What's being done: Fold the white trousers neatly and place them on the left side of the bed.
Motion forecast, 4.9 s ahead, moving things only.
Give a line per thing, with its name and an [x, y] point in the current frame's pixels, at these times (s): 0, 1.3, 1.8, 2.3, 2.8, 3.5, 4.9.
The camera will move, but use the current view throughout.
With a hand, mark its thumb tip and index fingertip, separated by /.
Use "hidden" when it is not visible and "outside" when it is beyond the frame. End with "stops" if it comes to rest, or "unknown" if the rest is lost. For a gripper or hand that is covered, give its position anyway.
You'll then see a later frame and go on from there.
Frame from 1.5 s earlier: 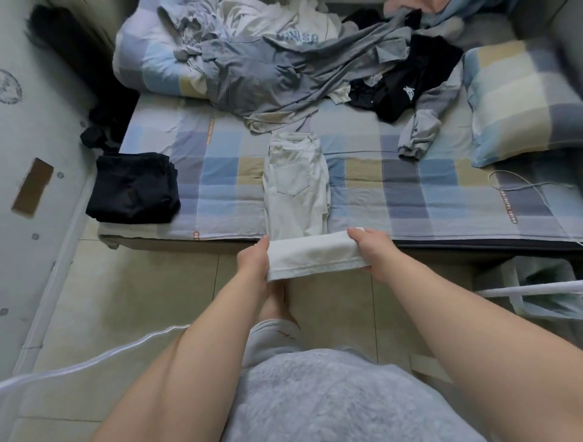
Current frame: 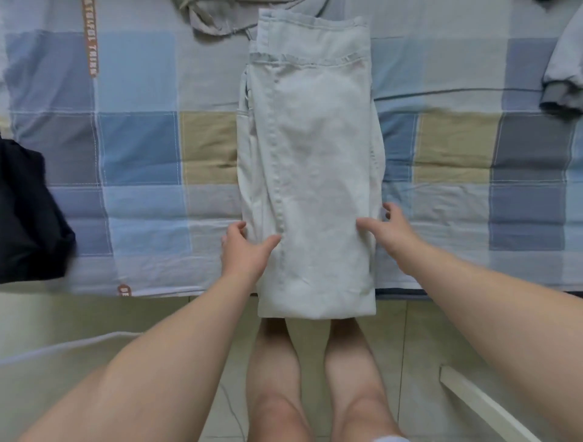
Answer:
white trousers: [312, 173] [317, 206] [317, 179] [309, 188] [309, 179] [242, 222] outside
left hand: [280, 235]/[248, 225] [246, 268]/[252, 259] [287, 115]/[258, 102] [302, 165]/[290, 134] [280, 171]/[249, 174] [25, 278]/[45, 253] outside
right hand: [356, 219]/[380, 205] [404, 256]/[391, 272] [351, 105]/[346, 103] [315, 160]/[325, 126] [347, 163]/[360, 169] [263, 233]/[282, 181] outside

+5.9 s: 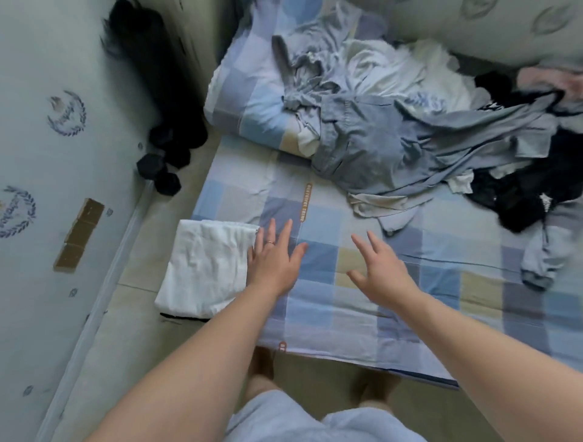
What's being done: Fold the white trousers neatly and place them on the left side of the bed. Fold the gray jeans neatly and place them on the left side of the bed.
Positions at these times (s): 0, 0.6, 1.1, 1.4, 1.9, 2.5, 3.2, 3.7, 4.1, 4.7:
gray jeans: [410, 144] [410, 144] [410, 144] [410, 144] [379, 169] [377, 156] [472, 239] [532, 270] [517, 247] [529, 78]
left hand: [301, 243]/[288, 219] [549, 228]/[525, 194] [508, 171]/[497, 149] [440, 163]/[445, 142] [415, 161]/[417, 150] [436, 160]/[426, 168] outside outside outside unknown
right hand: [349, 269]/[355, 233] outside [562, 203]/[574, 173] [470, 179]/[476, 164] [445, 165]/[446, 164] [478, 174]/[480, 176] outside outside outside unknown

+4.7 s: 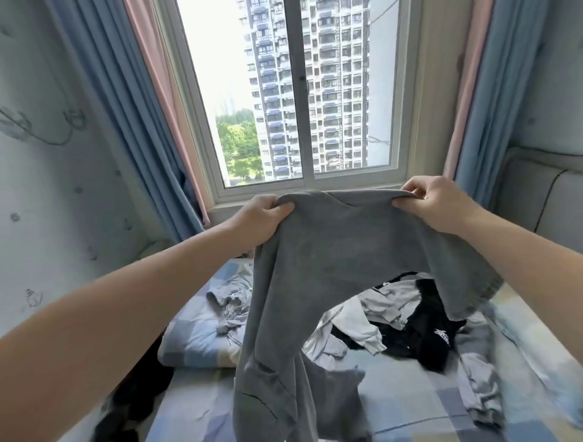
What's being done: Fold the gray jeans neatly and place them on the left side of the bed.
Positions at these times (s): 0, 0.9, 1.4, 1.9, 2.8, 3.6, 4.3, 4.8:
gray jeans: [305, 283] [350, 274] [418, 294] [443, 318] [479, 322] [413, 338] [452, 339] [428, 361]
left hand: [292, 202]/[295, 214] [302, 124]/[305, 125] [405, 218]/[396, 224] [396, 245]/[398, 246] [432, 294]/[429, 287] [406, 200]/[407, 222] [403, 288]/[407, 292] [371, 272]/[380, 274]
right hand: [391, 200]/[399, 201] [345, 245]/[339, 237] [398, 193]/[395, 206] [453, 201]/[456, 200] [451, 206]/[441, 218] [442, 274]/[431, 279] [443, 236]/[438, 239] [461, 286]/[454, 287]

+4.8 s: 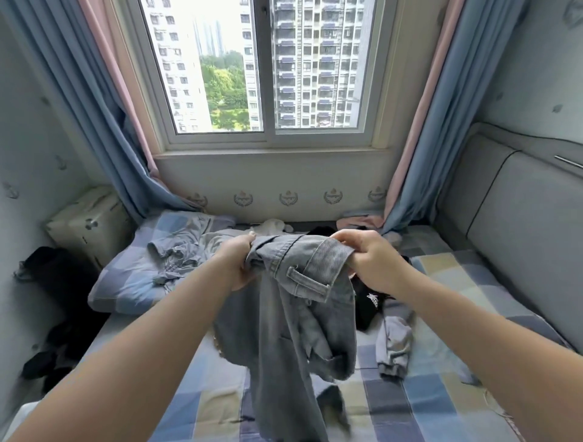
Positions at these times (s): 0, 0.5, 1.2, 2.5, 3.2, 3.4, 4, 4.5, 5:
gray jeans: [291, 324] [311, 347] [300, 347] [294, 316] [282, 295] [280, 259] [279, 147] [282, 154] [317, 111]
left hand: [257, 231]/[268, 234] [321, 256]/[303, 233] [269, 219]/[283, 217] [178, 268]/[181, 268] [183, 213]/[193, 201] [182, 162]/[173, 157] outside [176, 34]/[195, 45] [299, 3]/outside
right hand: [335, 252]/[323, 252] [313, 213]/[306, 220] [319, 272]/[324, 273] [404, 236]/[393, 228] [376, 207]/[367, 202] [379, 159]/[378, 156] outside outside outside

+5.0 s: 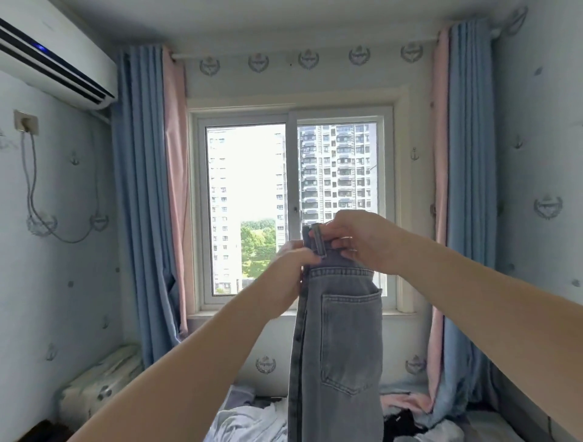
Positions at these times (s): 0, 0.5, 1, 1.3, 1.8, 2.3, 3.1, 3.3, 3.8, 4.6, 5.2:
gray jeans: [337, 355] [335, 374] [242, 353] [190, 362] hidden outside outside outside outside outside outside
left hand: [321, 264]/[320, 252] [302, 261]/[298, 243] [227, 224]/[230, 220] [199, 208]/[205, 212] [143, 75]/[132, 76] [215, 157]/[212, 164] [261, 432]/[256, 434] [261, 428]/[259, 422] outside outside outside
right hand: [323, 230]/[314, 234] [363, 251]/[388, 256] [311, 226]/[312, 227] [295, 210]/[298, 214] [387, 76]/[376, 104] [404, 123]/[393, 144] [310, 430]/[313, 441] [307, 436]/[309, 428] outside outside outside

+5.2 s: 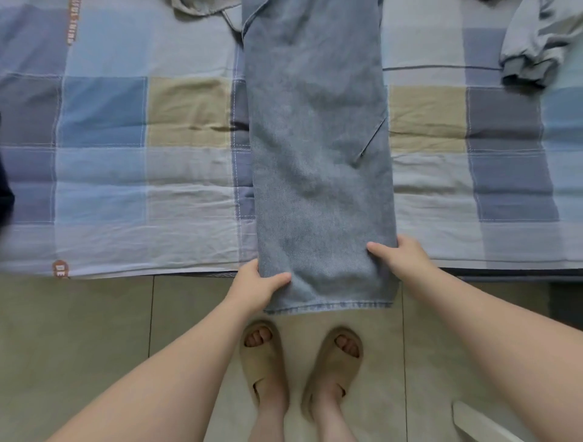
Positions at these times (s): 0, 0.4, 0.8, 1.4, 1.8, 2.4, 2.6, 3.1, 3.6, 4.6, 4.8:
gray jeans: [321, 137] [319, 130] [307, 50] hidden hidden outside outside [320, 80] [318, 110] outside [337, 11]
left hand: [288, 276]/[285, 267] [259, 282]/[266, 289] [165, 393]/[184, 382] unknown
right hand: [367, 246]/[370, 243] [385, 280]/[384, 281] [459, 376]/[460, 382] unknown

